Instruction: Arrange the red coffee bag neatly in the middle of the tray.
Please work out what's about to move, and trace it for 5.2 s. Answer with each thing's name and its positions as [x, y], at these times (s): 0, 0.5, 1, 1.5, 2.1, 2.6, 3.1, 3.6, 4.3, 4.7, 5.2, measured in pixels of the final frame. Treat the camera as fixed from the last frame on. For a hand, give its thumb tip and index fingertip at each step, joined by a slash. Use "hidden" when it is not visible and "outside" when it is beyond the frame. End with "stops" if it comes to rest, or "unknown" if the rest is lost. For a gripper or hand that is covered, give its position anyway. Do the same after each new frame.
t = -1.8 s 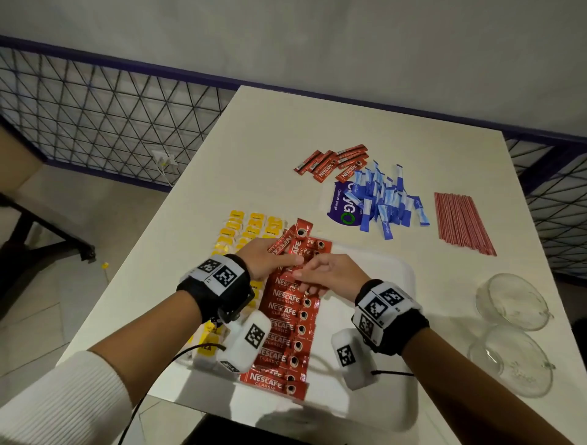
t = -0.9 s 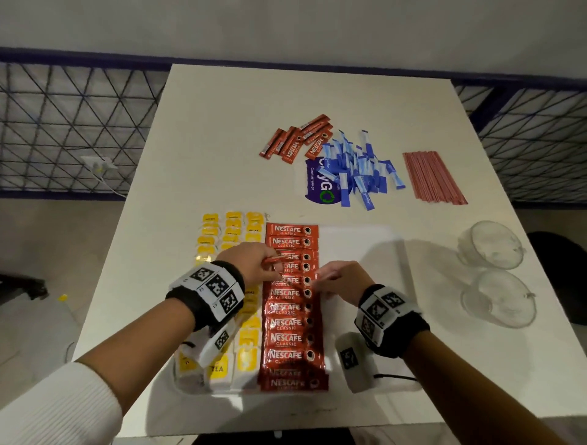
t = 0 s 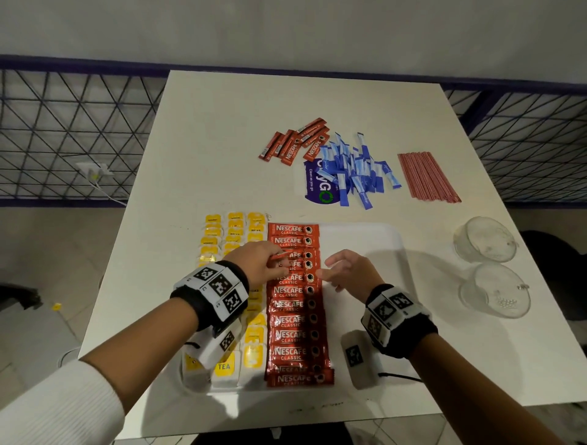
red Nescafe coffee sachet: [288, 257] [293, 255] [293, 253] [297, 291] [300, 288] [295, 289] stops
bunch of red coffee sachets: [296, 142] [296, 142] [296, 142] [296, 142] [296, 142] [296, 142] [296, 142] [296, 142] [300, 144] [288, 146] [279, 143]
left hand: [291, 267]/[286, 264] [294, 259]/[290, 262] [290, 243]/[284, 252] [303, 288]/[300, 281] [286, 294]/[287, 278] [285, 293]/[285, 277] [280, 248]/[275, 250] [251, 155]/[243, 158] [298, 152]/[303, 141] [278, 161]/[270, 161] [263, 162]/[256, 151]
right hand: [314, 270]/[326, 266] [304, 253]/[304, 249] [294, 276]/[299, 278] [317, 276]/[320, 273] [324, 284]/[326, 290] [320, 284]/[330, 296] [330, 242]/[339, 251] [337, 157]/[333, 151] [315, 156]/[298, 128] [310, 151]/[303, 144] [287, 126]/[292, 128]

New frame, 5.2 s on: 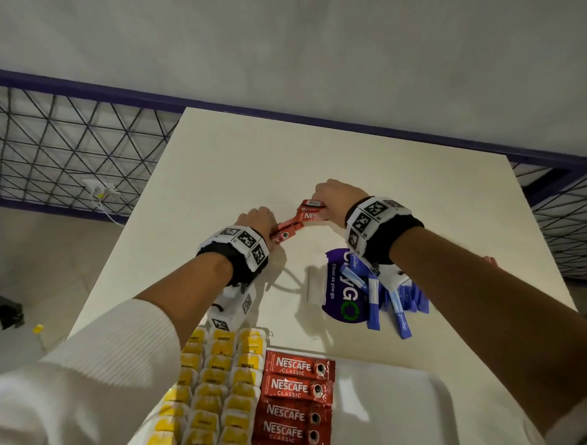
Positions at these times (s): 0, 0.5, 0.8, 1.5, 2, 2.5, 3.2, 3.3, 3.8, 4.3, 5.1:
bunch of red coffee sachets: [298, 221] [316, 207] [304, 249] [305, 375] [231, 405] outside outside outside outside outside outside
red Nescafe coffee sachet: hidden hidden hidden hidden [320, 415] outside outside outside outside outside outside
left hand: [274, 241]/[269, 223] [268, 242]/[261, 238] [296, 259]/[305, 242] [325, 412]/[329, 370] [270, 415]/outside outside outside outside outside outside outside
right hand: [311, 207]/[317, 205] [313, 207]/[323, 205] [299, 246]/[303, 244] [290, 375]/[302, 386] [299, 437]/[288, 405] outside outside outside outside outside outside

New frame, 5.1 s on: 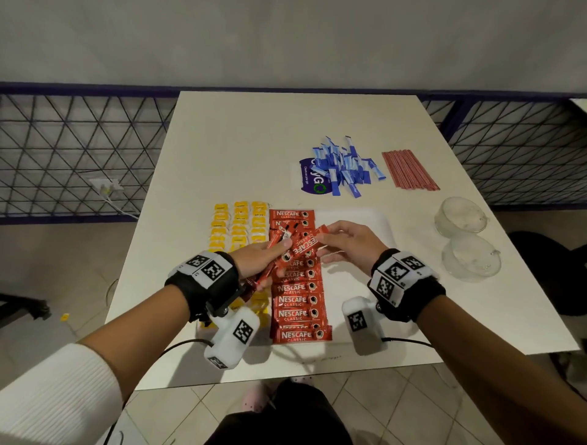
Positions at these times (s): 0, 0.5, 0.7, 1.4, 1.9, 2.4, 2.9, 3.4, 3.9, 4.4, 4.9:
bunch of red coffee sachets: [277, 248] [265, 231] [260, 233] [283, 265] [287, 269] [289, 256] [271, 242] [243, 243] [243, 246] [272, 275] [282, 284]
red Nescafe coffee sachet: [305, 244] [311, 270] [303, 265] [301, 284] [299, 286] [298, 280] [298, 280] [298, 280] [298, 280] hidden hidden
red Nescafe coffee sachet: hidden hidden hidden hidden hidden hidden [295, 245] [288, 257] [288, 259] [303, 291] [302, 298]
left hand: [298, 238]/[286, 272] [289, 240]/[278, 254] [281, 244]/[270, 254] [284, 281]/[274, 269] [286, 286]/[277, 267] [297, 273]/[289, 263] [292, 257]/[274, 271] [268, 255]/[262, 262] [266, 257]/[257, 265] [286, 288]/[271, 276] [284, 298]/[273, 281]
right hand: [315, 238]/[318, 236] [287, 253]/[284, 233] [286, 258]/[289, 246] [326, 281]/[321, 279] [318, 282]/[319, 277] [317, 256]/[320, 253] [300, 241]/[297, 237] [301, 268]/[300, 258] [313, 265]/[304, 252] [323, 293]/[327, 289] [317, 300]/[321, 294]

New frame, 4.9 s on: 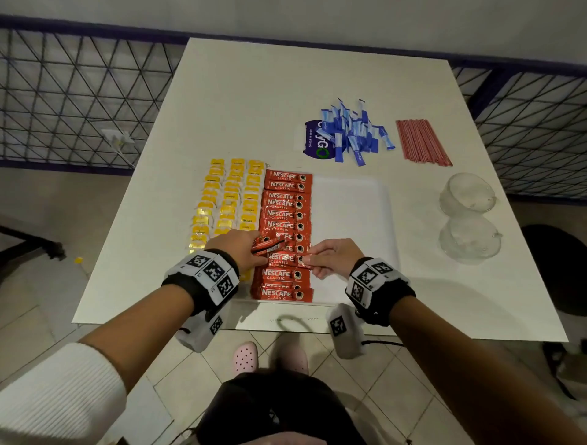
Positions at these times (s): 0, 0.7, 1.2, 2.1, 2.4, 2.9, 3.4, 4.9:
bunch of red coffee sachets: [269, 244] [267, 248] [275, 236] [239, 211] [263, 204] [273, 233] [265, 256] [275, 245]
red Nescafe coffee sachet: hidden hidden [286, 230] [285, 236] [296, 225] [292, 259] [289, 272] [283, 274]
left hand: [269, 257]/[261, 241] [267, 262]/[259, 248] [292, 257]/[288, 256] [262, 223]/[259, 220] [295, 205]/[283, 217] [290, 249]/[285, 244] [275, 274]/[272, 254] [295, 264]/[295, 252]
right hand: [301, 263]/[306, 258] [301, 258]/[313, 256] [285, 240]/[290, 232] [297, 246]/[296, 234] [286, 242]/[291, 242] [314, 246]/[313, 244] [305, 264]/[307, 262] [280, 240]/[283, 233]

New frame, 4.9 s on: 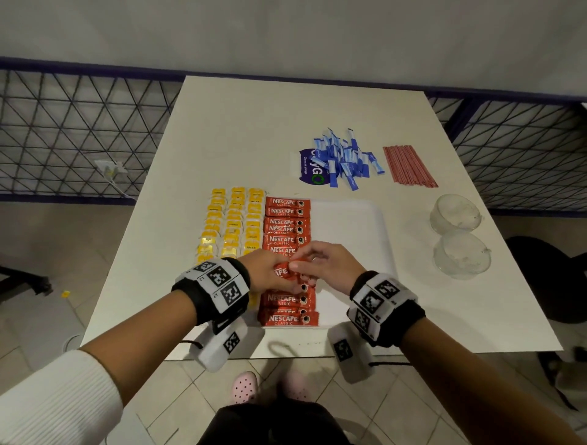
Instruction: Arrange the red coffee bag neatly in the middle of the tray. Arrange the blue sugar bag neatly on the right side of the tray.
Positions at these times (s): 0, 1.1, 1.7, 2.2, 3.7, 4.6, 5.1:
red Nescafe coffee sachet: [292, 269] [289, 302] [290, 287] [288, 282] stops
red Nescafe coffee sachet: hidden [260, 282] [264, 282] [290, 243] [287, 247] [288, 249] [285, 237]
left hand: [301, 289]/[300, 276] [271, 286]/[265, 283] [274, 290]/[270, 279] [292, 252]/[290, 259] [273, 250]/[272, 244] [268, 252]/[270, 250] [283, 199]/[284, 201]
right hand: [287, 266]/[289, 258] [305, 302]/[308, 298] [304, 292]/[310, 290] [293, 244]/[295, 241] [305, 251]/[305, 245] [309, 253]/[311, 251] [345, 194]/[349, 194]

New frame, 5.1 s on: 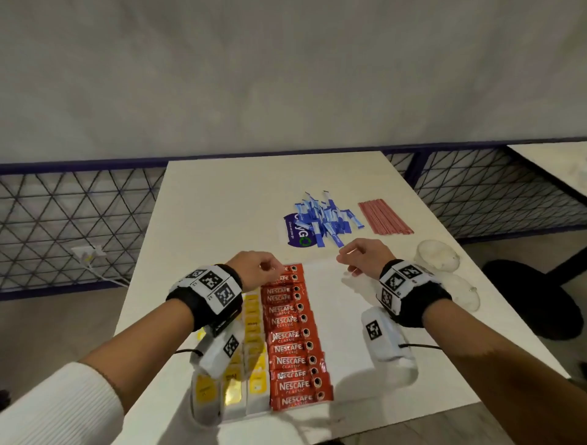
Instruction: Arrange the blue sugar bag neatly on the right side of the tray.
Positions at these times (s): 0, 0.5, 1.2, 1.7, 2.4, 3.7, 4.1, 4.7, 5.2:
bunch of blue sugar sachets: [333, 219] [333, 219] [329, 213] [338, 211] [331, 224] [319, 235] [298, 230] [293, 241] [295, 241]
blue sugar sachet: hidden hidden hidden hidden [343, 260] [327, 274] [332, 277] [321, 259] [326, 252]
left hand: [279, 270]/[280, 271] [309, 238]/[313, 239] [309, 233]/[317, 231] [321, 214]/[320, 228] [338, 214]/[346, 226] [335, 232]/[337, 235] [309, 225]/[314, 230] [315, 252]/[302, 254] [315, 255]/[305, 258]
right hand: [336, 257]/[340, 256] [347, 230]/[367, 217] [329, 225]/[334, 204] [336, 216]/[339, 204] [327, 235]/[330, 211] [322, 247]/[320, 245] [312, 250]/[313, 245] [329, 240]/[335, 245] [335, 246]/[338, 247]

